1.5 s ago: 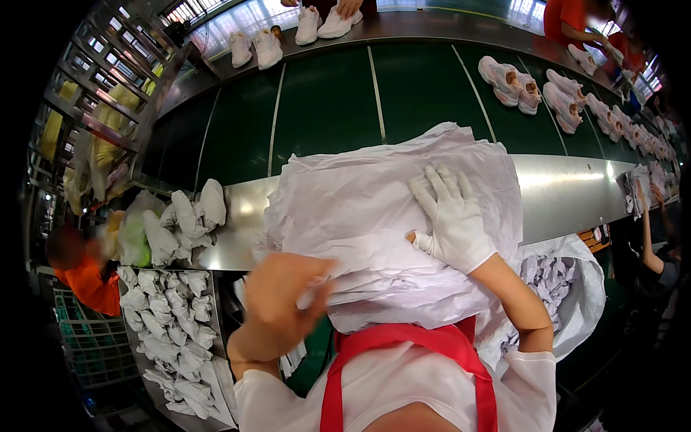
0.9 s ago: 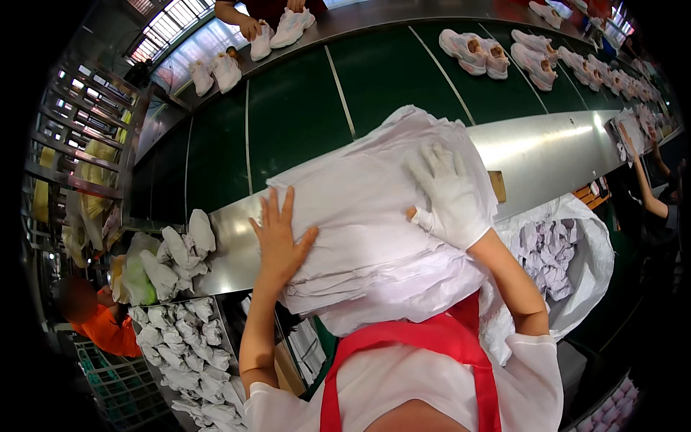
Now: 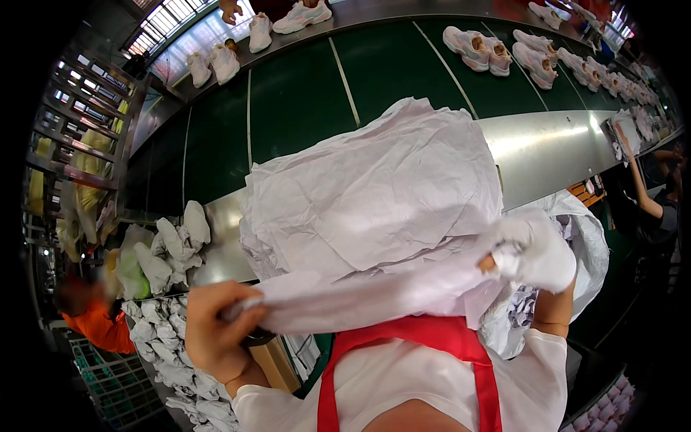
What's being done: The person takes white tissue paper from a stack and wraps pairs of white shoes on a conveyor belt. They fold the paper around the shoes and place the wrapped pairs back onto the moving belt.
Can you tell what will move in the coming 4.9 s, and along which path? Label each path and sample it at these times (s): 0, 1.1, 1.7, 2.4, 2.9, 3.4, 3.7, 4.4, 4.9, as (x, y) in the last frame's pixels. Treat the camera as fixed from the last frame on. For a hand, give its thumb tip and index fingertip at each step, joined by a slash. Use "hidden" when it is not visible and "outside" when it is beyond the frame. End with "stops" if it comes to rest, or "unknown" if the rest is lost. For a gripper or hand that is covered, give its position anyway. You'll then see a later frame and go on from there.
white tissue paper sheet: (373, 297) (368, 184) (363, 200) (363, 200) hidden hidden hidden hidden hidden
white tissue paper sheet: hidden hidden (517, 296) (497, 169) (453, 126) (387, 174) (366, 215) (368, 196) (360, 199)
left hand: (263, 298)/(255, 284) (409, 225)/(422, 168) (395, 216)/(416, 170) (423, 219)/(404, 122) (344, 137)/(358, 145) (382, 209)/(383, 152) (323, 230)/(328, 194) (318, 212)/(310, 196) (306, 233)/(269, 193)
right hand: (483, 254)/(482, 249) (434, 181)/(442, 143) (532, 295)/(537, 294) (558, 217)/(558, 186) (536, 112)/(535, 86) (429, 185)/(410, 164) (425, 220)/(405, 199) (439, 168)/(439, 138) (393, 201)/(389, 156)

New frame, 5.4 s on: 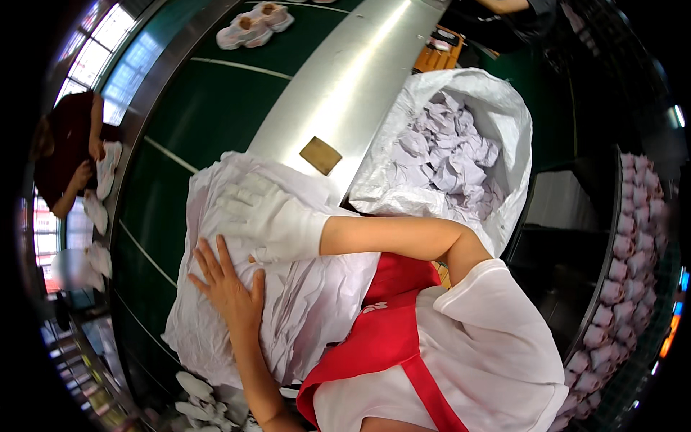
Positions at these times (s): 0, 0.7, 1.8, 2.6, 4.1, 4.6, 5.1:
white tissue paper sheet: hidden (461, 173) (471, 94) (240, 281) (240, 281) (244, 281) (238, 266)
left hand: (256, 267)/(216, 239) (258, 270)/(216, 242) (256, 296)/(228, 255) (210, 314)/(215, 302) (277, 301)/(239, 273) (274, 297)/(228, 268) (287, 304)/(247, 278)
right hand: (253, 253)/(224, 223) (479, 150)/(477, 147) (509, 89)/(507, 78) (245, 204)/(217, 171) (249, 280)/(216, 249) (269, 271)/(236, 255) (207, 63)/(192, 56)

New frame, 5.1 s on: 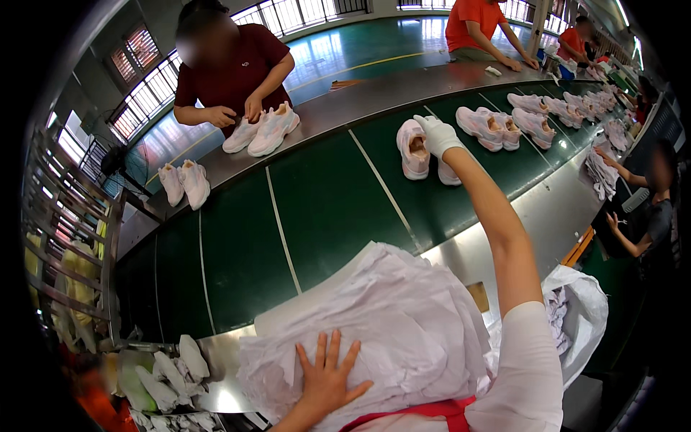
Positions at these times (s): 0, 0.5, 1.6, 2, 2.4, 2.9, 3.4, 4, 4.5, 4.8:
white tissue paper sheet: hidden hidden hidden (535, 336) (535, 336) (524, 326) (579, 316) (355, 379) (365, 365) (362, 363)
left hand: (369, 384)/(355, 346) (368, 391)/(354, 351) (390, 365)/(396, 324) (379, 350)/(383, 313) (376, 348)/(376, 309) (369, 347)/(372, 308) (393, 389)/(401, 346) (354, 374)/(349, 342) (294, 373)/(296, 366) (293, 361)/(279, 351)
right hand: (424, 136)/(416, 119) (421, 138)/(415, 127) (391, 349)/(397, 306) (396, 344)/(401, 303) (515, 342)/(527, 322) (527, 329)/(532, 332) (526, 364)/(532, 355) (366, 372)/(355, 316) (449, 328)/(451, 313) (462, 340)/(473, 308)

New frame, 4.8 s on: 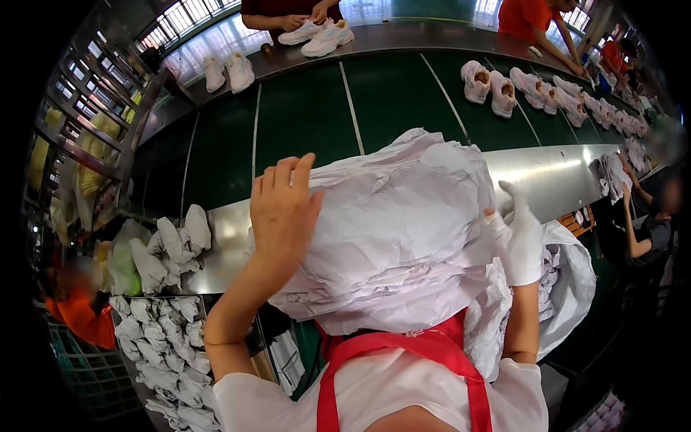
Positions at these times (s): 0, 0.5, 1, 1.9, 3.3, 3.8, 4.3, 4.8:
white tissue paper sheet: (389, 216) (373, 215) (429, 215) (429, 215) hidden hidden hidden hidden
white tissue paper sheet: hidden hidden hidden (534, 289) (409, 211) (380, 228) (392, 226) (388, 262)
left hand: (326, 194)/(316, 179) (353, 231)/(337, 183) (366, 220)/(363, 166) (409, 250)/(418, 207) (338, 217)/(346, 205) (326, 216)/(329, 218) (370, 311)/(369, 240) (303, 241)/(298, 231)
right hand: (483, 215)/(495, 189) (419, 202)/(427, 164) (512, 230)/(519, 213) (543, 288)/(541, 278) (475, 169)/(475, 160) (430, 242)/(420, 217) (473, 251)/(463, 240) (467, 208)/(474, 199)

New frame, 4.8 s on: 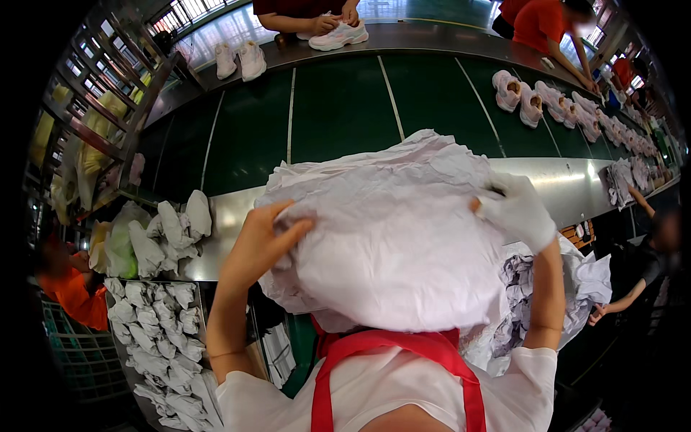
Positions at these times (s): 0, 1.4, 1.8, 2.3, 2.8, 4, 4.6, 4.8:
stack of wrinkled tissue paper: (376, 227) (376, 227) (376, 231) (371, 239) (352, 243) (341, 288) (348, 321) (369, 304)
white tissue paper sheet: (394, 257) (388, 230) (390, 230) (381, 244) (357, 249) hidden hidden hidden
stack of smooth white paper: hidden (335, 194) (335, 194) (335, 194) (335, 194) (362, 221) (385, 211) (392, 199)
left hand: (311, 230)/(307, 220) (353, 206)/(340, 171) (360, 181)/(348, 165) (343, 195)/(332, 182) (306, 185)/(296, 180) (304, 231)/(310, 234) (273, 271)/(278, 275) (279, 267)/(292, 262)
right hand: (474, 211)/(482, 203) (414, 212)/(429, 173) (445, 235)/(472, 199) (440, 252)/(453, 223) (432, 252)/(442, 221) (455, 218)/(457, 203) (458, 247)/(469, 221) (459, 254)/(470, 229)

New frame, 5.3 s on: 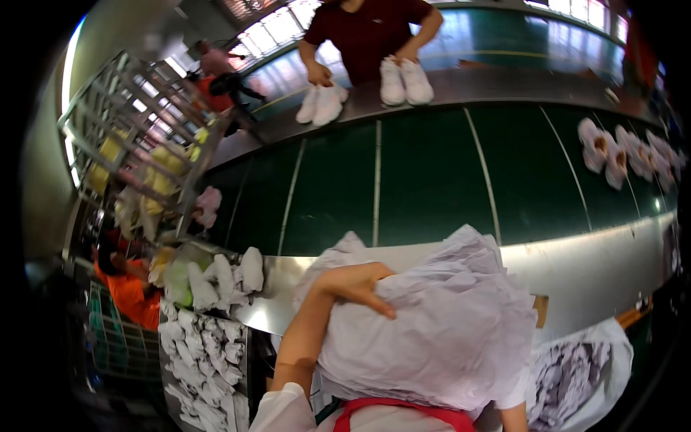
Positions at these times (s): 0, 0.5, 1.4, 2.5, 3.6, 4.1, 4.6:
stack of wrinkled tissue paper: (421, 324) (421, 321) (411, 321) stops
white tissue paper sheet: (416, 340) (421, 318) (418, 289) (393, 278) (393, 278) hidden hidden
white tissue paper sheet: hidden hidden hidden (565, 369) (446, 313) (414, 286) (415, 299)
left hand: (391, 320)/(402, 301) (411, 301)/(420, 284) (371, 281)/(355, 256) unknown
right hand: (494, 362)/(496, 342) (559, 336)/(573, 315) (446, 293)/(467, 257) (563, 363)/(580, 359) (478, 332)/(494, 298) (499, 304)/(511, 272) (453, 325)/(452, 276)

